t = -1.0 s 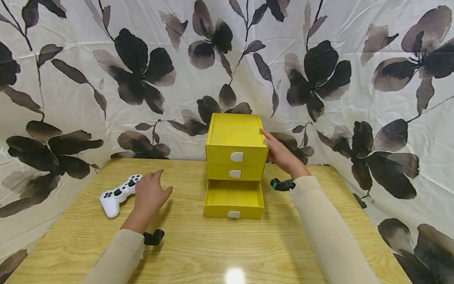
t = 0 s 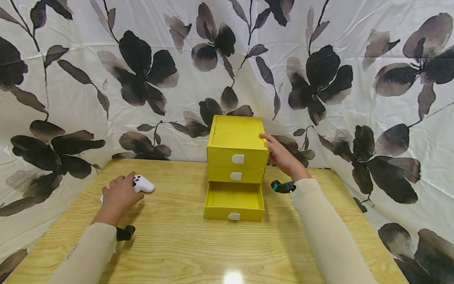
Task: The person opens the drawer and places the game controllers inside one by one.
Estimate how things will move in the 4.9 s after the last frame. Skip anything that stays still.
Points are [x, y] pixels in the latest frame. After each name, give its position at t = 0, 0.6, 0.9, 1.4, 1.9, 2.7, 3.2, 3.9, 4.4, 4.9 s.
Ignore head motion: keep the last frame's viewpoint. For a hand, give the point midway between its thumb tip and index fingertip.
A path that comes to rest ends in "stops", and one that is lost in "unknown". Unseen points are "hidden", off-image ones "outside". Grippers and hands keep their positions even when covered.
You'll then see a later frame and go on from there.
white game controller: [126, 192] [126, 191] [126, 191] [127, 191] [131, 191] [143, 187] [154, 186] [169, 184] [183, 184] [200, 184]
left hand: [134, 182] [129, 185] [127, 186] [126, 188] [131, 189] [144, 184] [154, 183] [168, 182] [181, 183] [198, 183]

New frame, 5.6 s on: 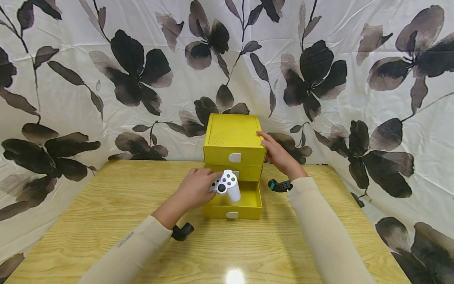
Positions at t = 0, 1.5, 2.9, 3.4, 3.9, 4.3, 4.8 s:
white game controller: [215, 185] [233, 188] [232, 193] stops
left hand: [213, 182] [229, 187] [232, 197] [232, 198] [230, 193] [225, 194] [225, 201]

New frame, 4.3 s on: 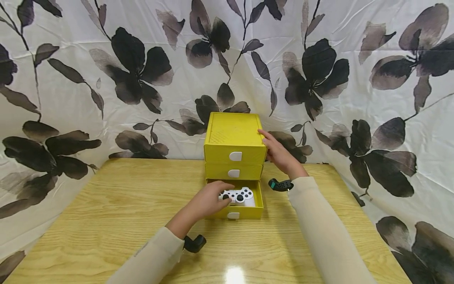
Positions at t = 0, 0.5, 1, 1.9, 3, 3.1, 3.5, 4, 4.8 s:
yellow drawer with white handle: [233, 203] [233, 203] [233, 203] [234, 203] [234, 195] [234, 194] [233, 192] [233, 189] [233, 186]
left hand: [226, 193] [226, 200] [226, 209] [227, 213] [227, 201] [227, 199] [227, 194] [227, 189] [227, 185]

